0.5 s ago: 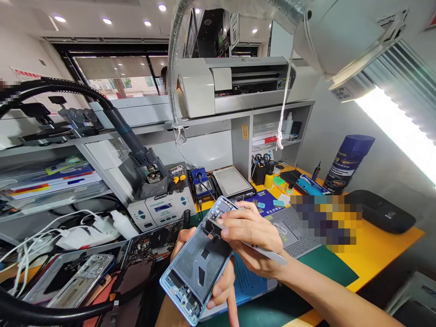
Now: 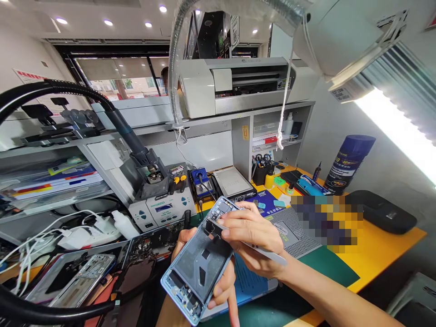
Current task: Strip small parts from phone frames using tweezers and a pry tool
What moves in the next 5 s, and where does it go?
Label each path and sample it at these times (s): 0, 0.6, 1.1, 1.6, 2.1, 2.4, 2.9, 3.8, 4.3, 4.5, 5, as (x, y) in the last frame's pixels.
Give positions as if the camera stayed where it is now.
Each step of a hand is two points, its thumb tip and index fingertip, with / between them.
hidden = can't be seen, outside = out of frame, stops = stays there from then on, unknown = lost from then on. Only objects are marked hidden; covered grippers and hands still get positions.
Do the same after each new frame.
light blue phone frame: (200, 260) (201, 259) (201, 260) (202, 253) (217, 229) (219, 227) (220, 227) (217, 224) (213, 224) (208, 225) (199, 224)
metal tweezers: (254, 246) (255, 247) (254, 248) (259, 244) (253, 212) (253, 213) (253, 213) (251, 209) (252, 207) (252, 206) (254, 203)
left hand: (196, 226)/(216, 288) (198, 228)/(215, 287) (198, 229)/(216, 292) (197, 224)/(229, 250) (226, 235)/(219, 203) (229, 235)/(215, 201) (229, 235)/(215, 201) (227, 232)/(211, 198) (225, 236)/(205, 200) (218, 238)/(203, 201) (209, 236)/(197, 201)
right hand: (231, 239)/(223, 239) (232, 240)/(223, 241) (233, 239)/(222, 242) (235, 233)/(230, 229) (234, 212)/(233, 215) (233, 214)/(234, 217) (233, 217)/(231, 217) (234, 210)/(232, 216) (237, 207)/(234, 213) (237, 205)/(235, 208) (240, 201)/(236, 208)

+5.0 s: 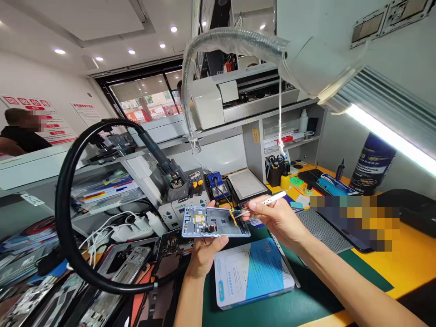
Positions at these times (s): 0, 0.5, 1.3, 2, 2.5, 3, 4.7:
light blue phone frame: (215, 223) (211, 225) (197, 215) (218, 235) (219, 241) (220, 243) (218, 248)
metal tweezers: (262, 204) (268, 216) (248, 231) (256, 212) (265, 224) (269, 228) (269, 245)
small yellow flex cable: (234, 218) (239, 244) (234, 263) hidden hidden hidden hidden
left hand: (224, 233)/(213, 202) (223, 238)/(207, 201) (213, 222)/(194, 200) (229, 265)/(212, 207) (218, 276)/(204, 209) (214, 286)/(201, 210) (213, 281)/(195, 215)
right hand: (249, 202)/(246, 209) (252, 226)/(251, 230) (238, 240)/(250, 250) (248, 257)/(235, 213) (251, 259)/(240, 213) (251, 260)/(242, 212) (250, 264)/(244, 214)

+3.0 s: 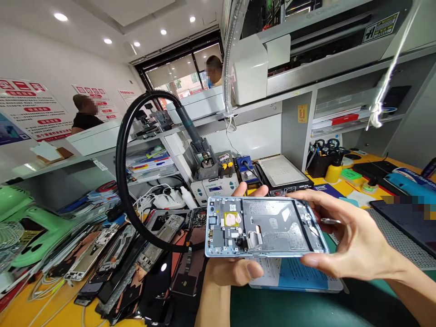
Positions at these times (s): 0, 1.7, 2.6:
metal tweezers: (330, 222) (335, 242) (334, 242)
right hand: (298, 252)/(291, 198) (299, 257)/(300, 200) (295, 261)/(297, 199)

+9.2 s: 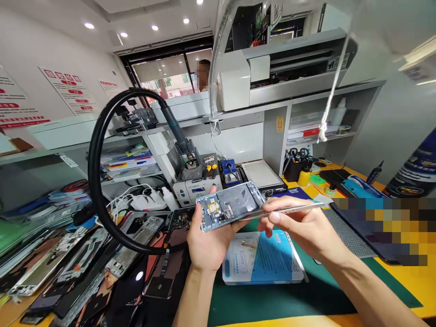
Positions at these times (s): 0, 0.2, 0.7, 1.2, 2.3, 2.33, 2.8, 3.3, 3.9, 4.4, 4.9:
light blue phone frame: (230, 205) (228, 207) (226, 211) (229, 212) (231, 212) stops
metal tweezers: (285, 211) (284, 222) (281, 225) (282, 220) (280, 220) (280, 220) (280, 227) stops
left hand: (199, 201)/(215, 186) (196, 204)/(210, 186) (197, 209)/(214, 190) (196, 209)/(213, 189) (200, 205)/(219, 189) (200, 205)/(219, 189) (203, 206)/(221, 189) (204, 209)/(219, 190) stops
right hand: (269, 215)/(264, 211) (264, 228)/(262, 233) (258, 228)/(254, 228) (259, 225)/(256, 222) (261, 226)/(259, 226) (262, 226)/(259, 226) (260, 235)/(256, 231) stops

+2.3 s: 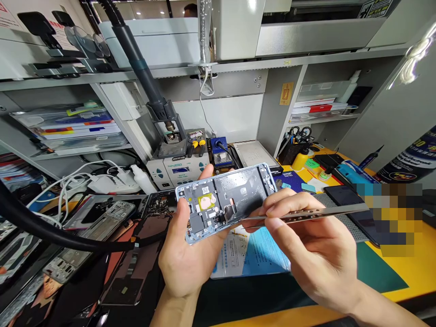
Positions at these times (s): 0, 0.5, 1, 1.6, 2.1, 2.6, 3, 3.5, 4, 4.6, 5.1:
metal tweezers: (305, 215) (309, 228) (305, 226) (307, 226) (307, 226) (306, 226) (308, 226) (306, 233) (306, 233) (310, 232) (310, 225)
left hand: (180, 191)/(210, 168) (184, 192)/(213, 169) (185, 197)/(210, 170) (188, 196)/(210, 171) (186, 197)/(209, 171) (188, 198)/(210, 172) (189, 199)/(210, 173) (192, 198)/(213, 173) (193, 197)/(215, 173) (190, 196)/(213, 172) (191, 195)/(218, 171)
right hand: (272, 222)/(272, 223) (269, 236)/(270, 233) (265, 233)/(265, 230) (269, 234)/(269, 235) (269, 236)/(269, 234) (268, 236)/(268, 233) (270, 234)/(268, 234) (265, 242)/(264, 239) (264, 240)/(264, 240) (268, 240)/(267, 237) (273, 232)/(272, 231)

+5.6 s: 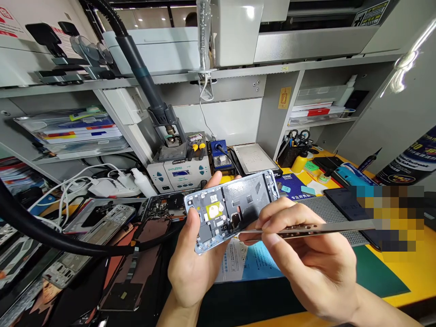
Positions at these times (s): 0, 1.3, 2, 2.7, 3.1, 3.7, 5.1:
metal tweezers: (307, 229) (313, 223) (313, 224) (314, 226) (313, 226) (312, 226) (315, 234)
left hand: (193, 201)/(218, 176) (183, 200)/(215, 175) (184, 200)/(214, 175) (186, 200)/(216, 175) (185, 198)/(215, 176) (184, 199)/(215, 176) (187, 202)/(214, 177)
right hand: (271, 237)/(270, 236) (277, 226)/(277, 228) (276, 229)/(275, 231) (274, 235)/(275, 228) (272, 233)/(274, 229) (274, 230)/(273, 230) (273, 242)/(273, 237)

